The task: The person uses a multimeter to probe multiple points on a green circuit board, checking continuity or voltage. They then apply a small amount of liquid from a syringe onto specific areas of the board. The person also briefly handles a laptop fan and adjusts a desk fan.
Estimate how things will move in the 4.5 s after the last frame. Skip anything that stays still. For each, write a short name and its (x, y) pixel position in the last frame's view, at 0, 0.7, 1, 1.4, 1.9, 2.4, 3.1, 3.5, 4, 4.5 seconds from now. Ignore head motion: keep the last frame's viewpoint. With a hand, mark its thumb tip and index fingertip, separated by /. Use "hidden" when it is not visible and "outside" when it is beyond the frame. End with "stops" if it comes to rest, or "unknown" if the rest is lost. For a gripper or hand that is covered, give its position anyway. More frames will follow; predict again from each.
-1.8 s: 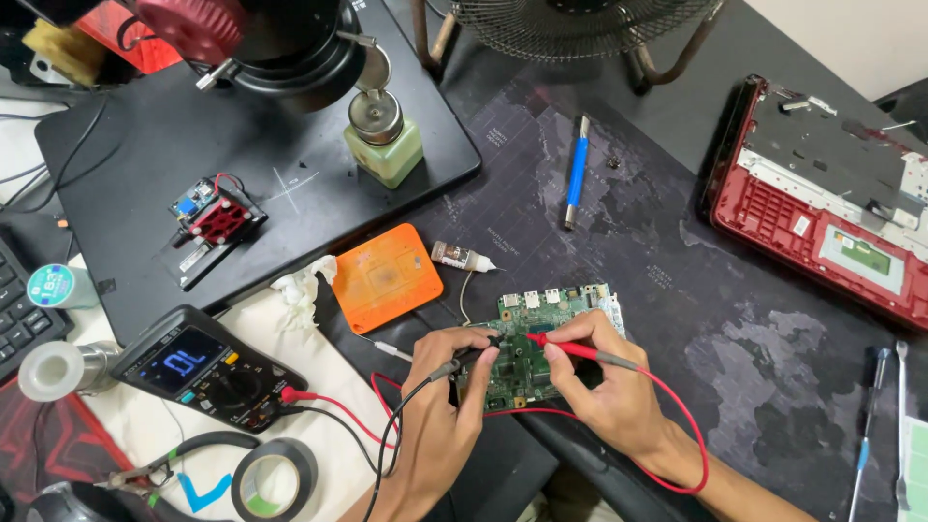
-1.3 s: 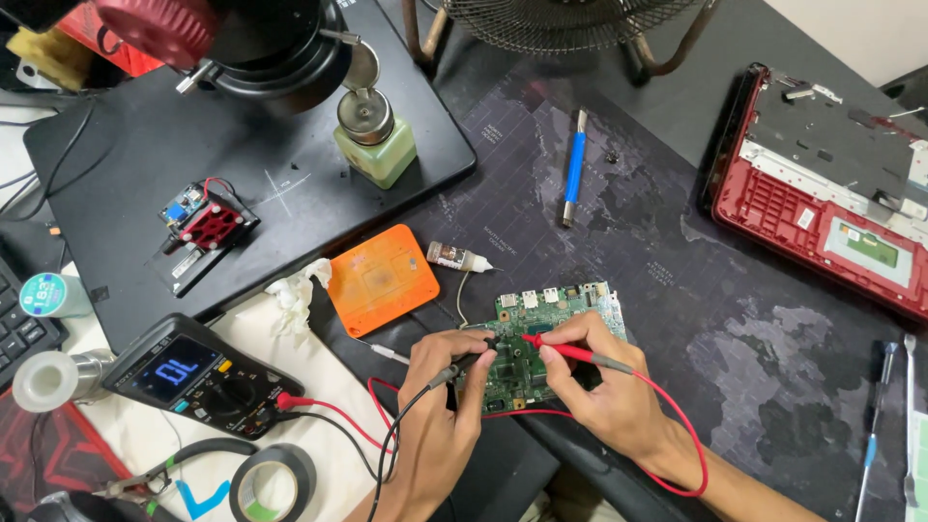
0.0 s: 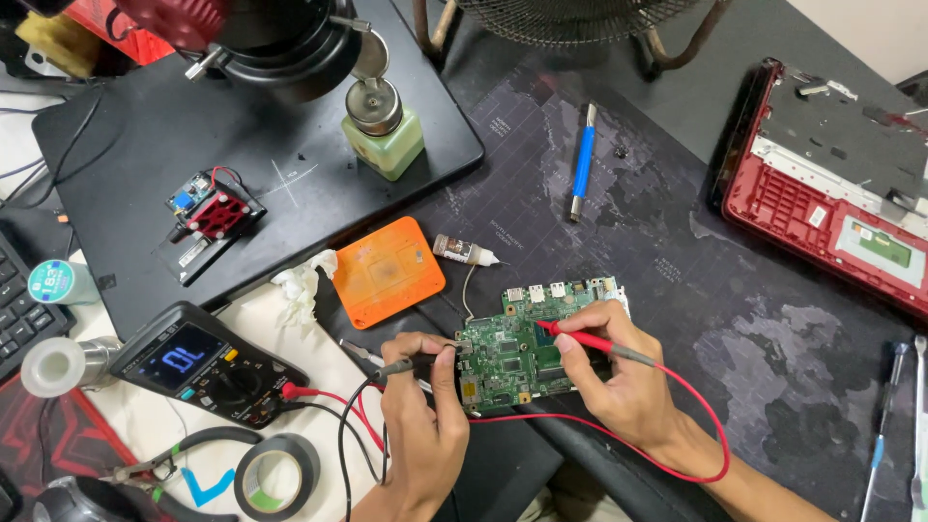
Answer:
green circuit board: (542, 344) (570, 329) stops
red multimeter probe: (593, 341) (595, 358) (573, 360) (564, 363) (562, 371) (558, 375) (547, 394) (527, 406) (523, 411) (568, 406)
black multimeter probe: (415, 361) (436, 352) (436, 354) (439, 353) (441, 354) (440, 355) (441, 357) (442, 358) (445, 360) (436, 356)
left hand: (441, 354)/(433, 349) (465, 349)/(456, 341) stops
right hand: (564, 342)/(569, 330) (565, 360)/(571, 345) (544, 364)/(552, 350) (537, 368)/(541, 353) (537, 372)/(543, 360) (537, 376)/(538, 360) (537, 390)/(529, 372) (517, 412)/(512, 381) (516, 413)/(510, 380) (552, 398)/(549, 376)

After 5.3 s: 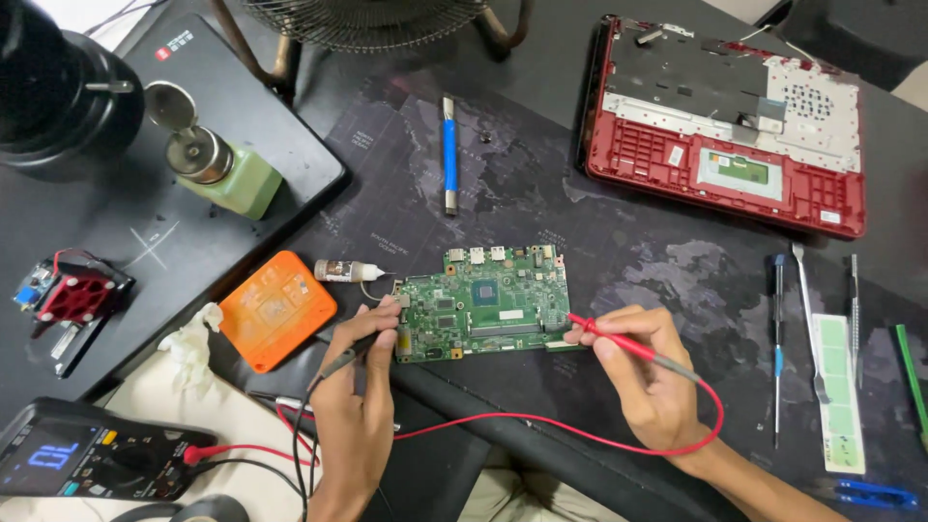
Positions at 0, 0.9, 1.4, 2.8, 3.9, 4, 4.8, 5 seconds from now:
red multimeter probe: (629, 345) (629, 325) (630, 327) (641, 299) (623, 312) (624, 312) (614, 366) (620, 363)
black multimeter probe: (352, 351) (434, 307) (456, 254) (462, 258) (463, 259) (463, 259) (455, 262) (452, 266)
left hand: (382, 334)/(389, 323) (464, 303)/(460, 292) (480, 253)/(473, 250) (483, 259)/(477, 251) (487, 259)/(480, 251) (487, 260)/(480, 252) (483, 260)/(478, 257) (484, 264)/(479, 261)
right hand: (603, 347)/(606, 331) (606, 328)/(604, 318) (606, 330)/(604, 320) (614, 300)/(618, 291) (595, 311)/(603, 298) (595, 310)/(603, 299) (582, 370)/(601, 365) (590, 368)/(607, 358)

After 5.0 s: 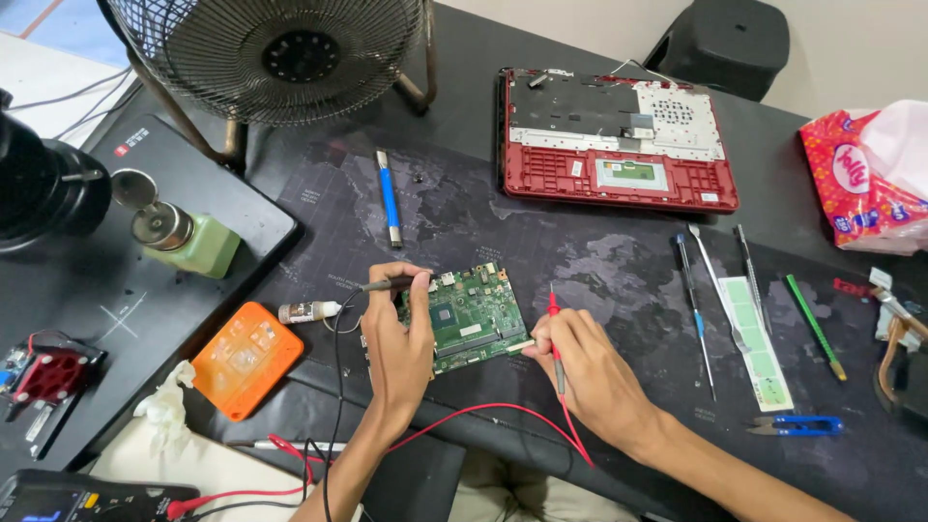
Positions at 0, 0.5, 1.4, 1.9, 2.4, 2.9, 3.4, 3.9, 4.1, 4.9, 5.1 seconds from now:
green circuit board: (452, 320) (486, 352) (501, 353) (469, 300) (472, 295) (451, 326) (500, 360) (474, 367) stops
red multimeter probe: (557, 345) (610, 313) (631, 345) (547, 340) (541, 304) (525, 297) (591, 294) (620, 296) (619, 300) (478, 318) (474, 318)
black multimeter probe: (394, 283) (405, 283) (421, 327) (404, 322) (422, 319) (296, 314) (431, 319) (398, 293) (355, 322) (371, 371) (373, 370)
left hand: (421, 276)/(418, 275) (430, 276)/(430, 273) (458, 325)/(455, 326) (444, 319)/(448, 290) (432, 316)/(453, 290) (291, 304)/(317, 298) (457, 318)/(465, 302) (428, 287)/(432, 274) (389, 313)/(387, 298) (400, 350)/(394, 337) (399, 349)/(395, 336)
right hand: (533, 356)/(545, 343) (568, 334)/(604, 328) (599, 354)/(630, 353) (488, 438)/(549, 369) (485, 362)/(527, 314) (480, 379)/(518, 319) (593, 313)/(580, 297) (598, 303)/(590, 294) (602, 306)/(596, 298) (453, 332)/(457, 317) (452, 332)/(456, 317)

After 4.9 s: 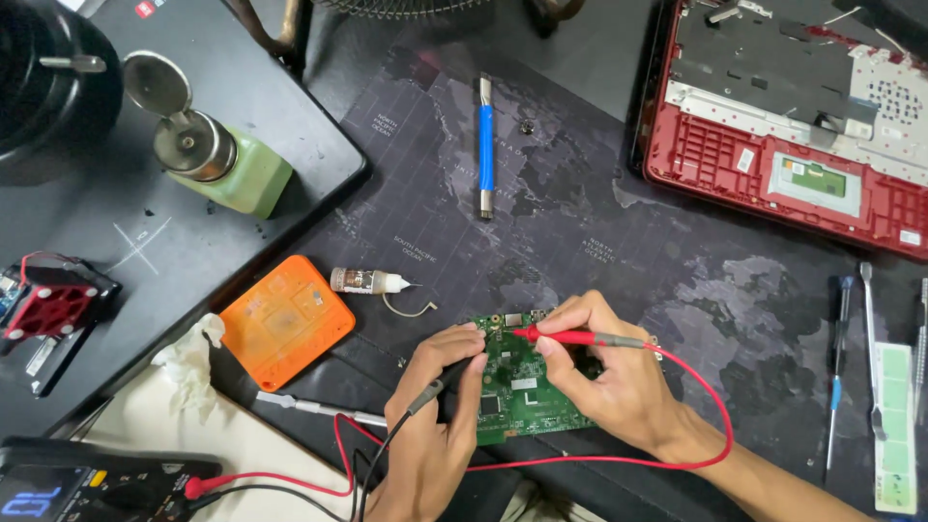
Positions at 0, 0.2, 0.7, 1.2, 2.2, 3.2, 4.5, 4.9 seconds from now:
red multimeter probe: (579, 338) (573, 336) (574, 337) (573, 342) (571, 343) (589, 369) (64, 452) (60, 452)
black multimeter probe: (442, 381) (444, 381) (443, 380) (439, 378) (447, 388) (403, 479) outside outside
left hand: (479, 360)/(476, 346) (478, 358)/(477, 344) (479, 360)/(477, 345) (475, 360)/(472, 348) (482, 365)/(476, 355) (440, 436)/(431, 404) outside outside
right hand: (544, 347)/(552, 329) (542, 345)/(550, 327) (542, 345)/(550, 327) (542, 349)/(551, 331) (537, 351)/(544, 333) (543, 363)/(556, 349) (41, 511)/(73, 475) (36, 517)/(73, 473)

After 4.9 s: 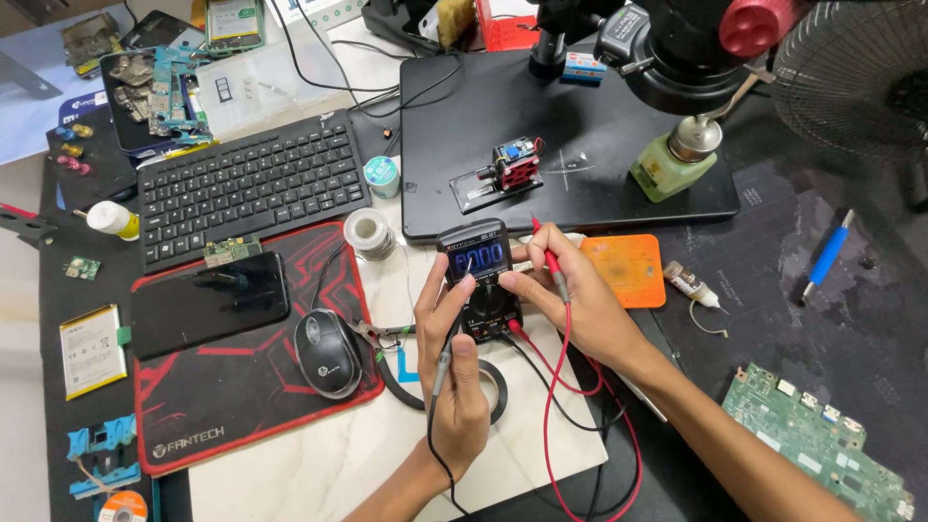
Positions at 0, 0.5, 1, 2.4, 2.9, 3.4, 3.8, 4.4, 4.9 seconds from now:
red multimeter probe: (550, 258) (552, 259) (563, 263) (857, 441) (846, 443) (843, 443) (841, 441) (832, 431) (833, 423)
black multimeter probe: (447, 352) (448, 351) (455, 353) (741, 379) (722, 376) (721, 375) (731, 381) (736, 383) (739, 385)
left hand: (458, 332)/(468, 279) (463, 331)/(469, 278) (471, 333)/(478, 278) (775, 391)/(772, 378) (752, 390)/(748, 381) (752, 390)/(752, 381) (756, 394)/(759, 382) (760, 394)/(764, 383) (764, 395)/(767, 384)
right hand: (504, 280)/(541, 273) (506, 279)/(542, 272) (515, 281)/(549, 276) (824, 435)/(822, 425) (810, 430)/(812, 423) (806, 431)/(810, 421) (803, 430)/(806, 422) (795, 421)/(803, 410) (794, 417)/(801, 407)

